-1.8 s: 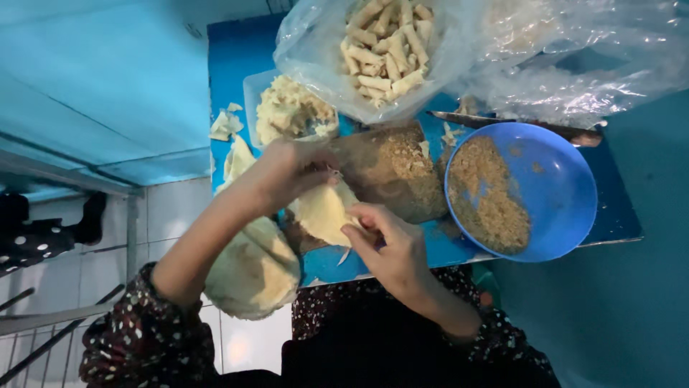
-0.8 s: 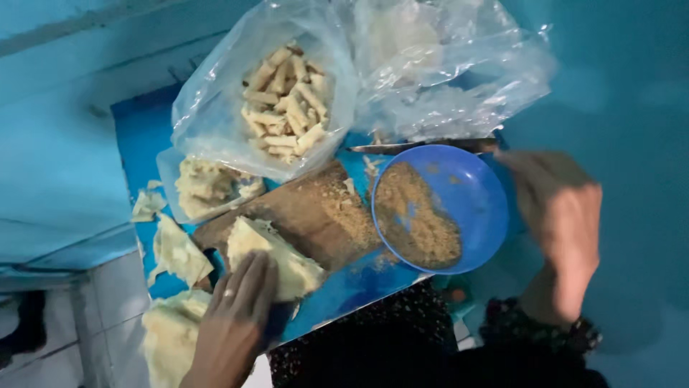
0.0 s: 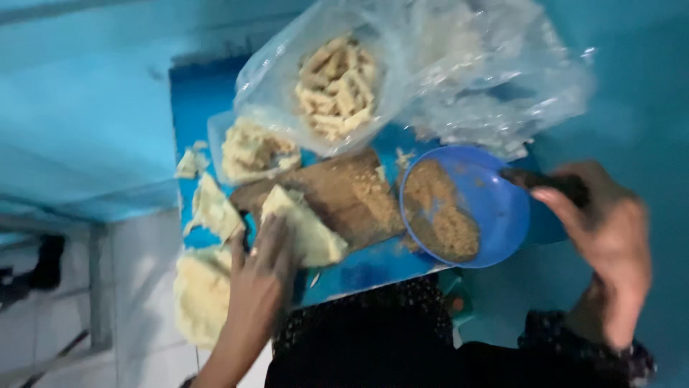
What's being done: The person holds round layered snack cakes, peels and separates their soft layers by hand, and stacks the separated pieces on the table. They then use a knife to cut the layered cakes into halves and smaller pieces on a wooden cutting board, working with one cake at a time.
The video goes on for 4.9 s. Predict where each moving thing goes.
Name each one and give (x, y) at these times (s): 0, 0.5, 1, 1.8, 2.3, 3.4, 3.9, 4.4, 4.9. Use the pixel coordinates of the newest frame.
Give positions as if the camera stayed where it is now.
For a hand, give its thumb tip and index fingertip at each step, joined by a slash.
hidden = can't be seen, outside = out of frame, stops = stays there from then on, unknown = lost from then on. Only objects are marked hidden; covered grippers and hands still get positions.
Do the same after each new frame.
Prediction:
half-round layered pale yellow cake: (303, 227) (306, 231) (305, 230) (305, 227) (308, 224) (298, 232) (303, 229) (306, 229) (291, 256)
knife with dark brown handle: (515, 177) (351, 246) (334, 233) (335, 229) (374, 223) (472, 148) (483, 146) (480, 155) (480, 155)
left hand: (296, 259)/(289, 227) (302, 251)/(290, 217) (305, 249)/(294, 215) (304, 243)/(292, 210) (300, 242)/(298, 229) (283, 224)/(270, 191) (290, 224)/(283, 183) (295, 222)/(295, 187) (280, 274)/(268, 209)
right hand: (537, 191)/(559, 174) (379, 272)/(392, 254) (361, 276)/(356, 239) (356, 269)/(356, 235) (410, 266)/(410, 235) (503, 168)/(494, 151) (510, 162)/(509, 137) (544, 182)/(558, 164) (312, 271)/(318, 189)

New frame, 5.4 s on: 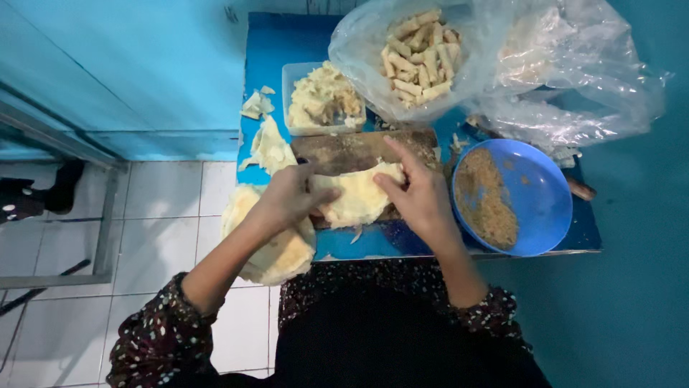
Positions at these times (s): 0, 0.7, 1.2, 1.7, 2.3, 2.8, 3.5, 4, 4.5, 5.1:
knife with dark brown handle: (534, 160) (538, 167) (555, 158) (505, 235) (374, 219) (371, 223) (372, 230) (372, 230) (371, 222) (370, 211)
left hand: (338, 192)/(331, 176) (310, 192)/(301, 186) (317, 196)/(305, 183) (325, 195)/(317, 186) (324, 200)/(314, 196) (327, 203)/(314, 196) (332, 213)/(366, 190) (329, 213)/(362, 193) (330, 216)/(369, 186) (329, 202)/(367, 173)
right hand: (378, 177)/(389, 136) (581, 197)/(585, 165) (595, 172)/(599, 155) (499, 259)/(507, 238) (389, 276)/(393, 239) (384, 281)/(388, 243) (379, 285)/(383, 244) (379, 285)/(384, 247) (385, 271)/(376, 231) (388, 264)/(376, 223)

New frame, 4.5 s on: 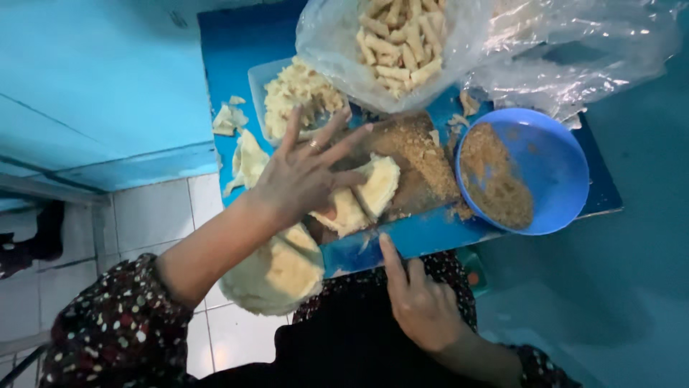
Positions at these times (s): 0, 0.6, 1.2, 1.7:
knife with dark brown handle: (372, 219) (370, 209) stops
left hand: (329, 221)/(363, 182) (324, 206)/(359, 168) (331, 204)/(366, 167) (329, 206)/(359, 168)
right hand: (397, 268)/(380, 230) (399, 260)/(379, 221) (399, 255)/(379, 215) (395, 249)/(378, 210)

